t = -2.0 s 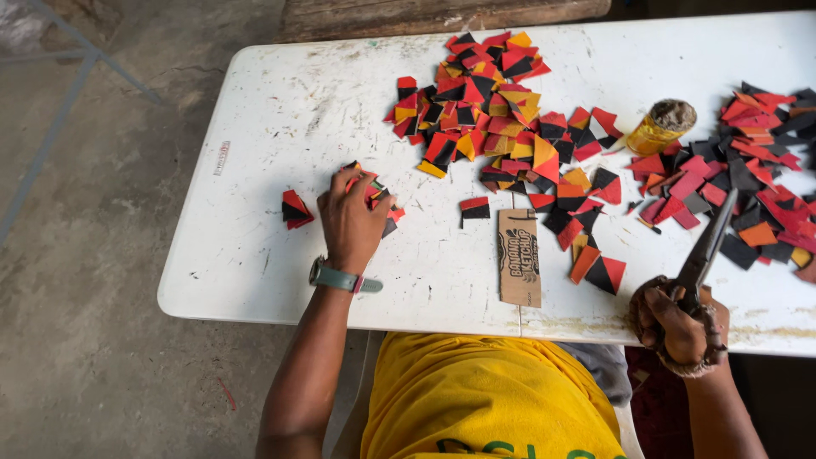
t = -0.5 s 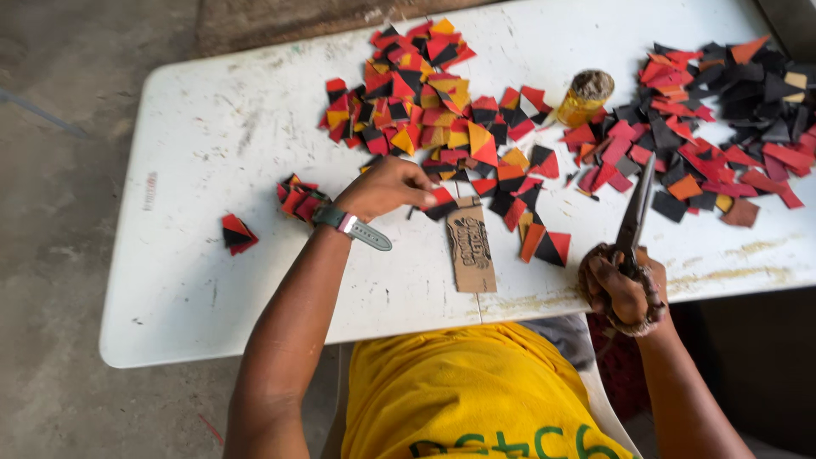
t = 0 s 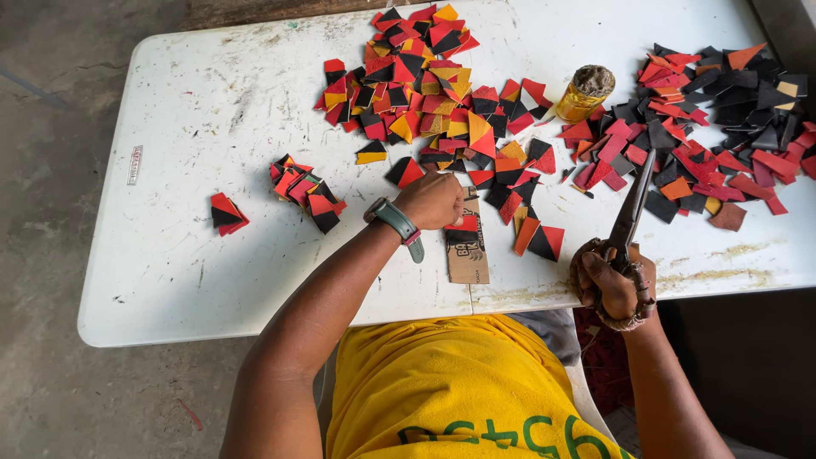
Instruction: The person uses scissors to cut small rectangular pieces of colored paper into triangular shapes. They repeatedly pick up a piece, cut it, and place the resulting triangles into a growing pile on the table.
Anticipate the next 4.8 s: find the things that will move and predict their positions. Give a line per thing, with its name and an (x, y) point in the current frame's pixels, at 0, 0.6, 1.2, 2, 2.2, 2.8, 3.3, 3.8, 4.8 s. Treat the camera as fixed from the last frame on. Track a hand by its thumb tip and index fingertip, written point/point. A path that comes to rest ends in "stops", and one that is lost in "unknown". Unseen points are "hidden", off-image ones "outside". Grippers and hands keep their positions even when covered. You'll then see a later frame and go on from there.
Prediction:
red and black paper piece: (462, 229) (462, 230) (339, 217) hidden hidden (329, 216) (329, 216) (329, 216) hidden
red and yellow paper piece: hidden hidden hidden (412, 121) (411, 117) (465, 230) (462, 228) (465, 225) (377, 225)
left hand: (456, 220)/(449, 218) (461, 221)/(454, 217) (333, 201)/(342, 199) (412, 136)/(400, 119) (414, 137)/(408, 128) (463, 228)/(469, 214) (459, 228)/(461, 211) (467, 238)/(450, 217) (387, 176)/(386, 163)

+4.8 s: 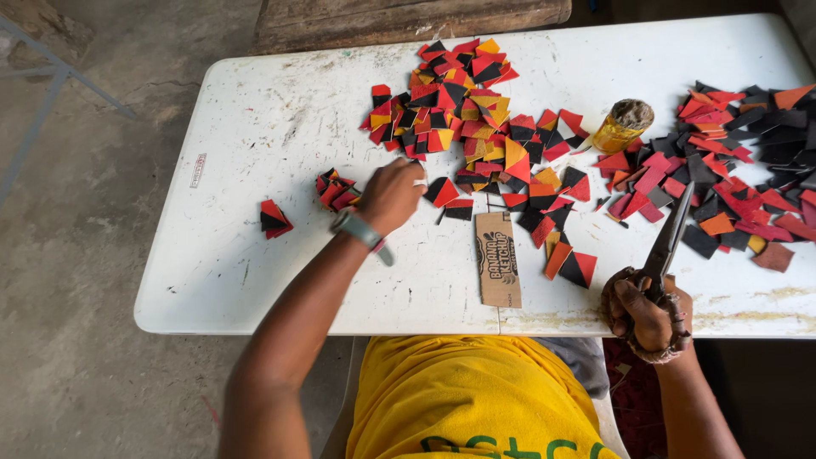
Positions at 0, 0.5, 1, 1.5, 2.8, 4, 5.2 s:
large metal scissors with wrapped handles: (658, 265) (662, 271) (652, 268) (650, 266) (599, 267) (678, 274) (575, 253)
red and yellow paper piece: (411, 235) (369, 231) stops
red and black paper piece: (441, 193) (446, 187) (488, 254) (496, 250) (506, 248) (503, 242) (556, 190)
left hand: (421, 191)/(421, 178) (444, 192)/(443, 176) (485, 243)/(478, 236) (494, 238)/(511, 235) (497, 241)/(494, 233) (509, 267)/(507, 203) (568, 197)/(555, 170)
right hand: (623, 286)/(623, 304) (629, 288)/(627, 304) (616, 284)/(616, 300) (615, 281)/(616, 297) (579, 283)/(576, 288) (646, 294)/(641, 311) (553, 275)/(551, 270)

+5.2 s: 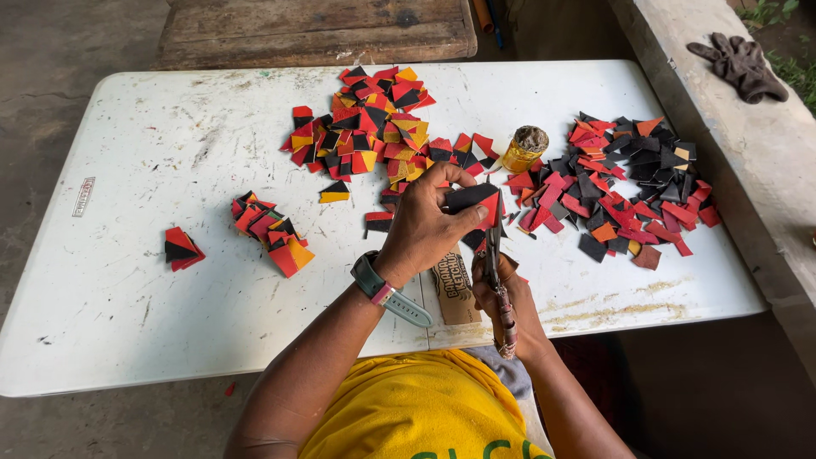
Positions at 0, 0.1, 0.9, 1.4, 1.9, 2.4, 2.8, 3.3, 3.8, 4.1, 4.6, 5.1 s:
large metal scissors with wrapped handles: (495, 261) (495, 261) (491, 247) (504, 258) (572, 268) (566, 266) (569, 265) (575, 265) (491, 222) (460, 207) (531, 275) (485, 289)
brown printed cardboard strip: (451, 280) (451, 280) (451, 280) (451, 280) (451, 280) (451, 280) (451, 280) (451, 280) (451, 280) (439, 281) (444, 285) (432, 288)
red and black paper piece: (473, 204) (472, 204) (441, 218) (439, 270) (436, 270) (299, 263) stops
left hand: (483, 210)/(470, 187) (482, 210)/(470, 187) (446, 222)/(443, 205) (436, 257)/(438, 249) (440, 261)/(439, 252) (304, 253)/(308, 247) (386, 219)/(379, 205) (431, 169)/(429, 170) (423, 266)/(417, 264) (425, 265)/(416, 264) (424, 284)/(414, 244) (436, 309)/(427, 250)
right hand: (477, 283)/(476, 279) (476, 283)/(477, 286) (477, 271)/(476, 277) (487, 269)/(479, 280) (556, 288)/(548, 307) (543, 300)/(547, 288) (549, 294)/(546, 293) (555, 283)/(545, 307) (492, 236)/(481, 238) (458, 227)/(459, 234) (517, 292)/(508, 311) (473, 323)/(471, 313)

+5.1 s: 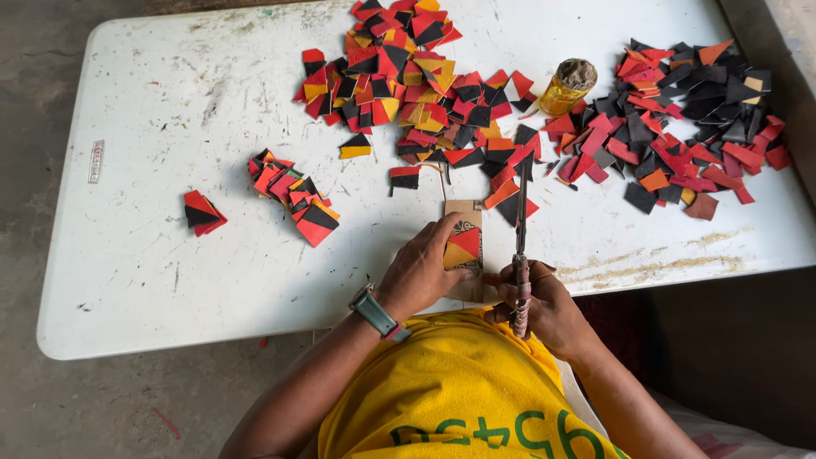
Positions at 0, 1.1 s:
large metal scissors with wrapped handles: (520, 250) (619, 234)
left hand: (467, 274)/(456, 211) (448, 241)/(447, 237)
right hand: (507, 287)/(504, 276) (585, 256)/(584, 260)

